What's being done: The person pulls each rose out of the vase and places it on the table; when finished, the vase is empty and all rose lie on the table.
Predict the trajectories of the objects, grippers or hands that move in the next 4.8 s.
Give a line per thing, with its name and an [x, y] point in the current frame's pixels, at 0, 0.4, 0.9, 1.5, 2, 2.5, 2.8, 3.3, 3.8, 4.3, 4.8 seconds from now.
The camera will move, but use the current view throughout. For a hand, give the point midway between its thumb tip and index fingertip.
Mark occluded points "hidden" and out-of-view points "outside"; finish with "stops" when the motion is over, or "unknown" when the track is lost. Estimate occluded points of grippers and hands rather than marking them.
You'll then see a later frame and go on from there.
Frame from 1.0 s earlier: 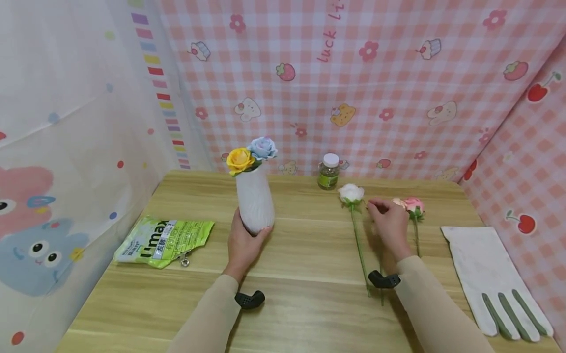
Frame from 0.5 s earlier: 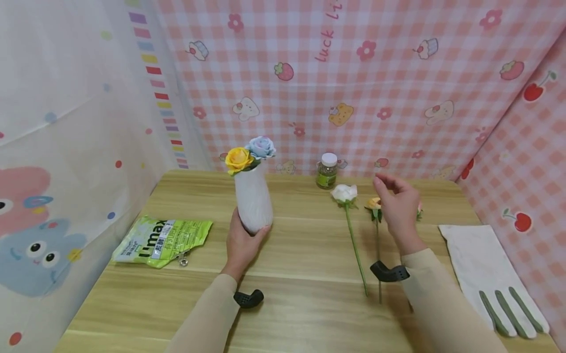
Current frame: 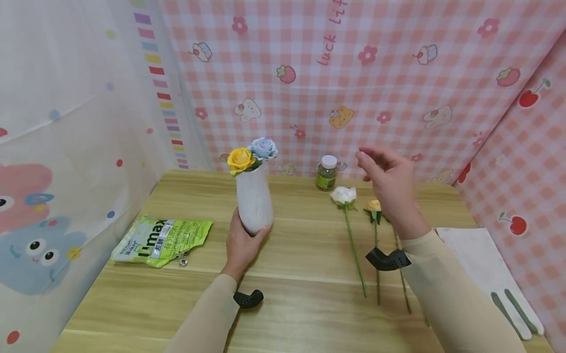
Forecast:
light blue rose: [264, 149] [264, 149] [264, 149] [261, 146] [260, 153] [284, 113] [366, 88] [388, 145] [335, 188] [327, 196] [322, 199]
right hand: [353, 153] [292, 150] [267, 163] [255, 164] [252, 161] [270, 128] [336, 100] [370, 155] [331, 199] [322, 209] [322, 211]

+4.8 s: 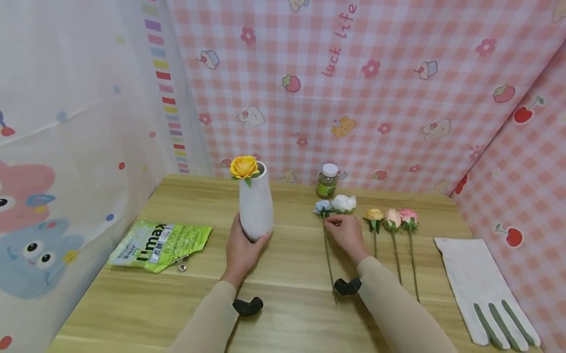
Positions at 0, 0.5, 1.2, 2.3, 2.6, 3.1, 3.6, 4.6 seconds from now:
bright yellow rose: [244, 168] [244, 168] [244, 168] [259, 145] [316, 116] [387, 139] [323, 196] [306, 209]
right hand: [322, 219] [297, 190] [249, 173] [251, 159] [295, 126] [367, 154] [316, 207] [306, 220]

